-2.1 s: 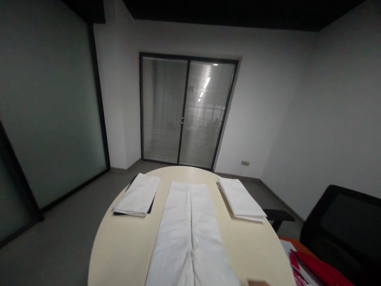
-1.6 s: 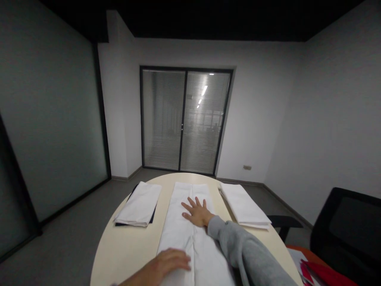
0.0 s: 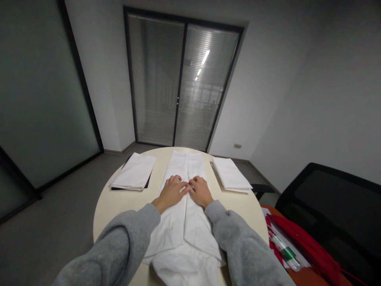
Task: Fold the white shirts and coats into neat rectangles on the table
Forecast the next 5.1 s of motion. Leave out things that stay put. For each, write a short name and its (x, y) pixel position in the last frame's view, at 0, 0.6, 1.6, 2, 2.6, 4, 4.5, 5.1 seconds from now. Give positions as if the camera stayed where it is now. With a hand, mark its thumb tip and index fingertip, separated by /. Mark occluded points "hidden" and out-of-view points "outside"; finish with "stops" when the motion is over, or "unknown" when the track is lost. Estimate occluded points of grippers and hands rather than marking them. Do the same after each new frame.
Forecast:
white long-sleeved shirt: (186, 208) (188, 205) (188, 202) (186, 199) (178, 194) (182, 200) (186, 210) (180, 212)
left hand: (188, 188)/(187, 185) (164, 176)/(166, 175) (187, 173)/(184, 164) (175, 160)/(170, 153) (162, 163)/(159, 159) (171, 163)/(172, 159) (202, 195)/(199, 183) (158, 155)/(154, 154)
right hand: (188, 186)/(188, 185) (218, 179)/(218, 180) (209, 230)/(207, 215) (209, 229)/(207, 215) (178, 180)/(179, 173) (191, 194)/(191, 185) (206, 186)/(206, 186) (182, 187)/(182, 181)

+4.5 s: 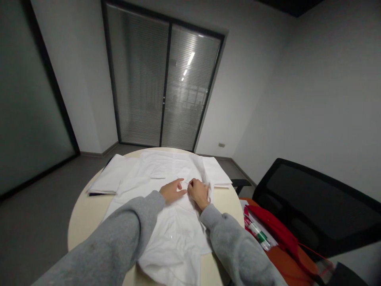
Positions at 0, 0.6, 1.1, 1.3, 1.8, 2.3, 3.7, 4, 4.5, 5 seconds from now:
white long-sleeved shirt: (173, 208) (166, 210) (157, 208) (157, 209) (157, 207) (171, 205) (170, 208) stops
left hand: (187, 192)/(185, 181) (143, 156)/(139, 155) (64, 141)/(62, 136) (85, 148)/(82, 146) (81, 163)/(76, 162) (103, 157)/(91, 146) (130, 221)/(129, 203) (129, 222)/(129, 205) stops
right hand: (192, 184)/(191, 183) (168, 187)/(168, 181) (161, 194)/(166, 185) (156, 191)/(161, 184) (165, 170)/(165, 171) unknown

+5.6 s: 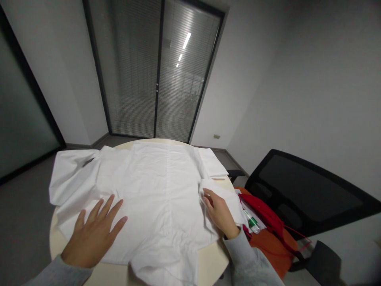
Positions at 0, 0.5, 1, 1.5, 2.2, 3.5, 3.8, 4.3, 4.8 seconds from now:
white long-sleeved shirt: (164, 203) (164, 204) (165, 203) (167, 201) (169, 202) (172, 201) (171, 200) (170, 201) (169, 201)
left hand: (121, 219)/(121, 202) (120, 220)/(121, 203) (121, 220)/(121, 203) (120, 220)/(120, 203) (157, 209)/(155, 187) (165, 145)/(165, 139) (157, 142)/(157, 137) (151, 155)/(151, 150) unknown
right hand: (207, 197)/(203, 191) (223, 201)/(234, 195) (234, 204)/(233, 195) (231, 185)/(228, 178) (214, 226)/(213, 203) (221, 217)/(231, 203) (226, 213)/(229, 205) (228, 224)/(222, 220) (223, 220)/(225, 212)

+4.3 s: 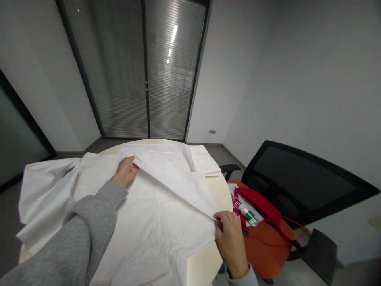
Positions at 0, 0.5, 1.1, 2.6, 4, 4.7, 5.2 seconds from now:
white long-sleeved shirt: (158, 205) (157, 206) (157, 207) (157, 207) (158, 206) (153, 203) (150, 204)
right hand: (220, 223)/(214, 220) (215, 219)/(217, 211) (217, 224)/(214, 211) (221, 229)/(214, 219) (216, 226)/(213, 228) (203, 181)/(206, 188) (206, 181)/(206, 177)

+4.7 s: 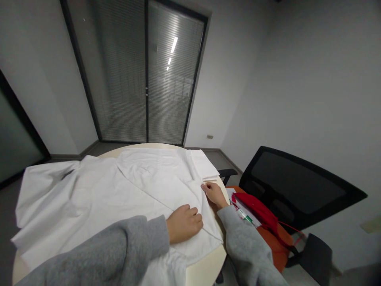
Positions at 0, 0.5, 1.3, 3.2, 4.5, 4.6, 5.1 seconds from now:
white long-sleeved shirt: (152, 207) (150, 207) (152, 209) (153, 210) (147, 214) (147, 215) (145, 218)
left hand: (199, 224)/(196, 226) (216, 250)/(214, 219) (153, 181)/(152, 172) (134, 203)/(141, 188) (47, 260)/(55, 241) (53, 259)/(57, 238) (52, 266)/(75, 245)
right hand: (202, 184)/(204, 192) (205, 184)/(205, 181) (178, 213)/(173, 197) (177, 173)/(178, 169) (181, 177)/(184, 173) (182, 176)/(184, 173) (190, 155)/(189, 153)

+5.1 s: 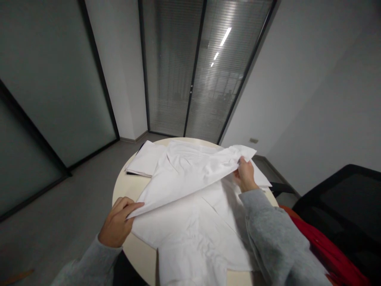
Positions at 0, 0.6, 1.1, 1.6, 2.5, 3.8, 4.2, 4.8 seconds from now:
left hand: (132, 213)/(144, 205) (149, 180)/(146, 183) (157, 172)/(151, 176) (157, 183)/(156, 172) (150, 218)/(157, 198) unknown
right hand: (239, 157)/(237, 154) (223, 173)/(227, 168) (224, 173)/(227, 168) (229, 170)/(239, 162) (207, 177)/(211, 170) (203, 222)/(199, 202) unknown

